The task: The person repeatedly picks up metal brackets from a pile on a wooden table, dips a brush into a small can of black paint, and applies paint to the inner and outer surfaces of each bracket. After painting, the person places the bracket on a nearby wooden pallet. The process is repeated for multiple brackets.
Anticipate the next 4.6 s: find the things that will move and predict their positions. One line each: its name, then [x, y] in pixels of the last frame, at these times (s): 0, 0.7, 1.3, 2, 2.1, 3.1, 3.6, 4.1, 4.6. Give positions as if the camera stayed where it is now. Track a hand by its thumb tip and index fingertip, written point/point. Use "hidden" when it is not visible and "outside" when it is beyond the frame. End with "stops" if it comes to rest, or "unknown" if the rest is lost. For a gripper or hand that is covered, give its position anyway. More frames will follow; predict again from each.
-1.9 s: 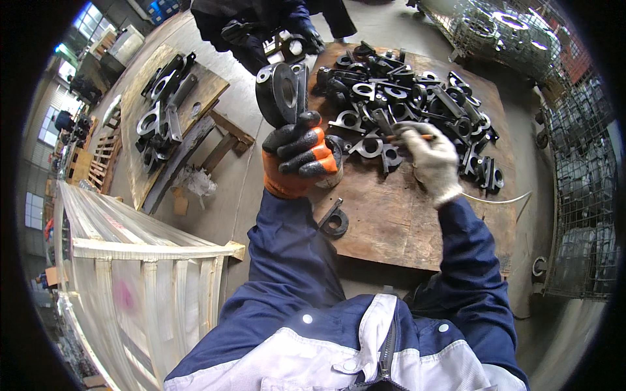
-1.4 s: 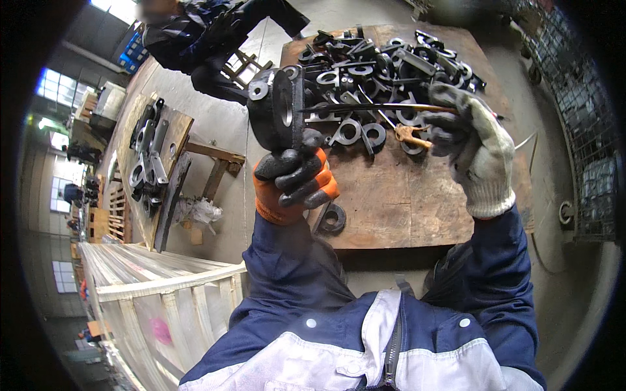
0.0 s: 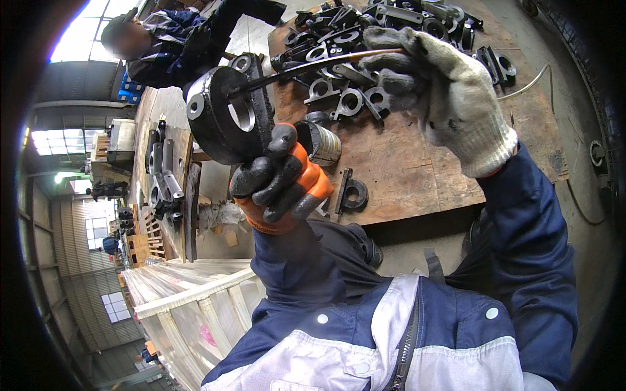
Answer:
thin wooden-handled paintbrush: [331, 61] [349, 54] [412, 23] [349, 86] [351, 86] [394, 64] [413, 29] [392, 36] [435, 12]
metal ring bracket: [231, 112] [242, 109] [264, 98] [300, 91] [299, 91] [306, 89] [368, 109] [389, 131] [402, 147]
left hand: [251, 165]/[273, 144] [260, 163]/[295, 138] [300, 144]/[298, 132] [312, 131]/[305, 113] [312, 130]/[304, 112] [320, 125]/[309, 113] [369, 146]/[372, 144] [391, 170]/[394, 163] [403, 169]/[407, 175]
right hand: [433, 37]/[394, 38] [456, 27]/[413, 25] [524, 16]/outside [389, 101]/[367, 75] [394, 97]/[372, 72] [463, 51]/[435, 34] [410, 66]/[410, 38] [402, 136]/[394, 88] [413, 77]/[420, 38]

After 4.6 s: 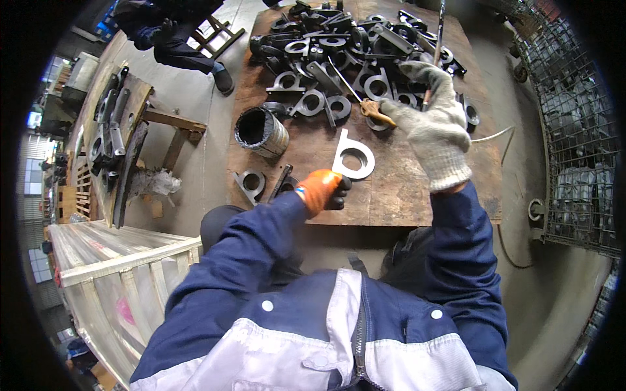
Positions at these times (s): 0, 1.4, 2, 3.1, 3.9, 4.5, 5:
thin wooden-handled paintbrush: [436, 57] [498, 72] [486, 93] [406, 86] [371, 81] [375, 95] [410, 81]
metal ring bracket: [351, 159] [339, 194] stops
metal ring bracket: [309, 103] [309, 103] [312, 105] [273, 87] [285, 89] [278, 91] [279, 90]
left hand: [345, 179]/[347, 186] [307, 131]/[295, 121] [317, 117]/[321, 118] [278, 127]/[306, 115] [283, 130]/[297, 146] [282, 135]/[303, 126] [285, 132]/[300, 122]
right hand: [390, 103]/[412, 73] [471, 115]/[492, 88] [486, 118]/[488, 101] [479, 84]/[447, 67] [430, 83]/[411, 78] [430, 82]/[409, 74] [477, 80]/[455, 71]

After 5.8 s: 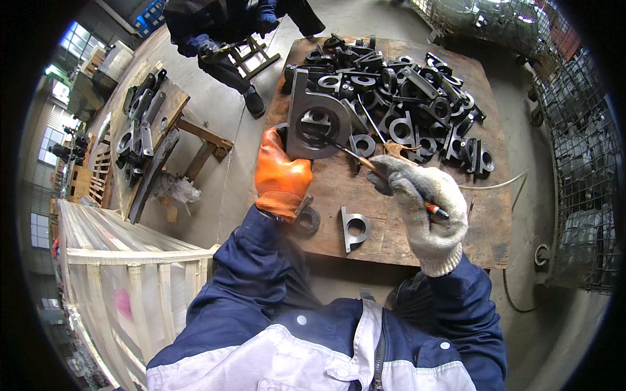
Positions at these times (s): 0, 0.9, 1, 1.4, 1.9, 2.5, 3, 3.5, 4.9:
thin wooden-handled paintbrush: [379, 171] [382, 171] [381, 175] [377, 186] [384, 172] [442, 157] [475, 144] [473, 132] [482, 140]
metal ring bracket: [316, 122] [320, 123] [320, 122] [324, 124] [329, 130] [329, 138] [329, 145] [337, 176] [332, 210]
left hand: [306, 147]/[292, 131] [306, 154]/[291, 127] [307, 154]/[292, 127] [310, 152]/[292, 127] [316, 155]/[300, 136] [324, 169]/[322, 155] [323, 169]/[344, 172] [334, 203]/[332, 208] [359, 159]/[355, 163]
right hand: [394, 189]/[391, 167] [398, 196]/[399, 161] [394, 208]/[399, 166] [395, 209]/[393, 174] [402, 192]/[396, 168] [485, 173]/[462, 148] [506, 160]/[487, 136] [490, 147]/[496, 133] [518, 154]/[504, 143]

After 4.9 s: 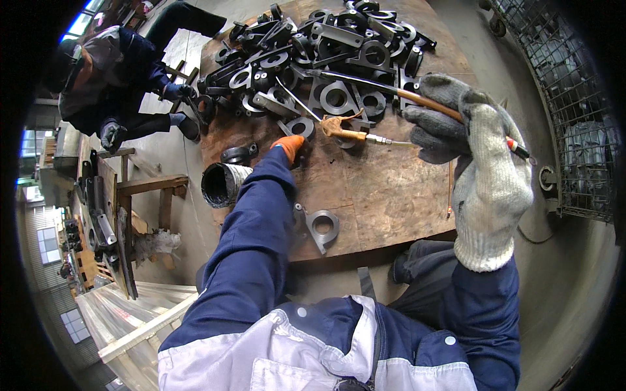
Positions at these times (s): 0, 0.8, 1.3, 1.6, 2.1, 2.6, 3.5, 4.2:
thin wooden-handled paintbrush: [421, 101] [424, 70] [289, 170] [258, 188] [233, 213] [236, 219] [244, 175] [222, 173]
metal ring bracket: [298, 129] [161, 179] [142, 269] [146, 276] [151, 270] [141, 282] [126, 206] [120, 213]
left hand: [306, 144]/[304, 149] [195, 190]/[216, 176] [183, 250]/[205, 222] [183, 256]/[205, 232] [170, 266]/[194, 238] [179, 263]/[196, 243] [176, 198]/[175, 196] [157, 205]/[144, 202]
right hand: [490, 110]/[461, 91] [489, 80]/[453, 64] [359, 144]/[326, 127] [303, 169]/[277, 152] [303, 189]/[252, 178] [295, 211]/[263, 188] [259, 159]/[252, 155] [218, 175]/[226, 168]

